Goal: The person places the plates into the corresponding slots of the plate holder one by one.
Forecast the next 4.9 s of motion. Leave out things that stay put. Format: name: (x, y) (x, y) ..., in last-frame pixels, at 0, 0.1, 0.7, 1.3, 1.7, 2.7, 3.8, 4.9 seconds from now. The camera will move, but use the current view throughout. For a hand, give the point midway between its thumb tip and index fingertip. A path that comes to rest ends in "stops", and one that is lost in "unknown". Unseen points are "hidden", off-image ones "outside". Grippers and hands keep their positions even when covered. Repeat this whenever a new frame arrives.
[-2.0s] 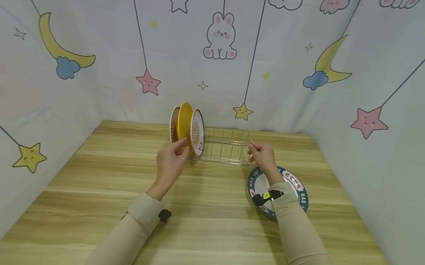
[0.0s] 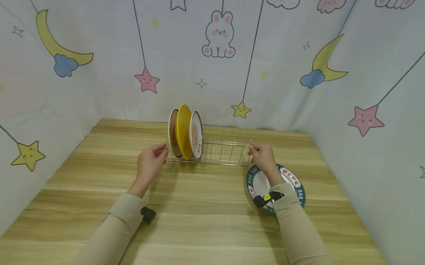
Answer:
right hand: (245, 143) (245, 143) (245, 143) (245, 143) (245, 143) (251, 149) (248, 175) (244, 186)

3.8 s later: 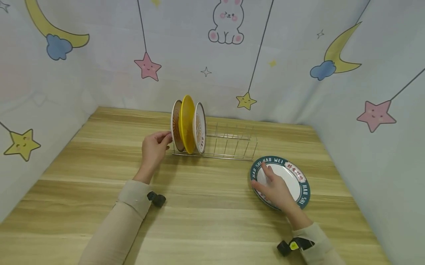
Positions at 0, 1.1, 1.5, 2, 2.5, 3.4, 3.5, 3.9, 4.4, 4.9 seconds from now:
white plate with teal lettered rim: (280, 183) (280, 184) (281, 182) (274, 178) (272, 176) (251, 145) (248, 142) (235, 134) (224, 131) (222, 129)
right hand: (253, 170) (248, 181) (250, 179) (258, 177) (268, 167) (257, 139) (254, 136) (243, 128) (230, 124) (225, 122)

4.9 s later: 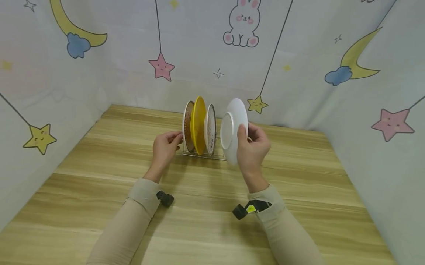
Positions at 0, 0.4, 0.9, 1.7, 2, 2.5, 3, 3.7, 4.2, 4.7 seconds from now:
white plate with teal lettered rim: (234, 131) (231, 131) (228, 131) (221, 128) stops
metal wire plate rack: (218, 151) (218, 151) (218, 151) (218, 151) (218, 151) (218, 151) (218, 151) (218, 151) (234, 149) (235, 153)
right hand: (238, 124) (233, 125) (227, 125) (217, 129) (216, 130) (229, 129) (261, 134) (263, 143) stops

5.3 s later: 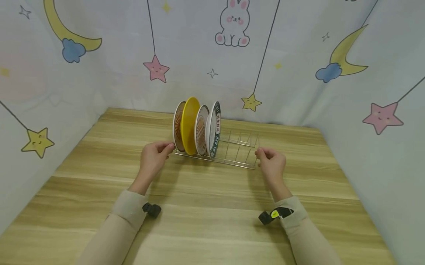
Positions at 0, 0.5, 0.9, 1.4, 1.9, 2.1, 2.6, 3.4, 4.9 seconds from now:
small white plate with orange pattern: (203, 130) (194, 131) (189, 130) (180, 128) (173, 128) (169, 128) (166, 129) (165, 128) (174, 124)
white plate with teal lettered rim: (213, 130) (208, 130) (204, 130) (197, 130) (192, 130) (190, 131) (188, 131) (188, 131) (198, 129)
metal wire plate rack: (217, 149) (213, 152) (208, 153) (203, 153) (200, 154) (198, 154) (196, 155) (197, 155) (206, 156)
left hand: (172, 144) (179, 153) (186, 157) (198, 158) (203, 156) stops
right hand: (253, 149) (246, 154) (240, 156) (232, 160) (224, 165) (220, 167) (215, 169) (237, 153) (232, 163)

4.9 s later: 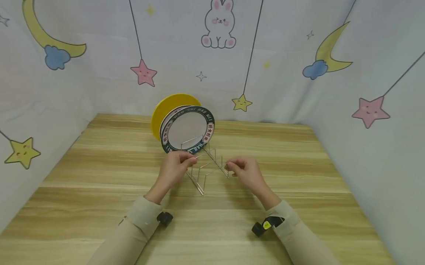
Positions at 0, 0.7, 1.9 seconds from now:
white plate with teal lettered rim: (188, 131) (203, 131) (212, 132)
metal wire plate rack: (196, 158) (207, 161) (211, 162)
right hand: (223, 164) (221, 174) (221, 180)

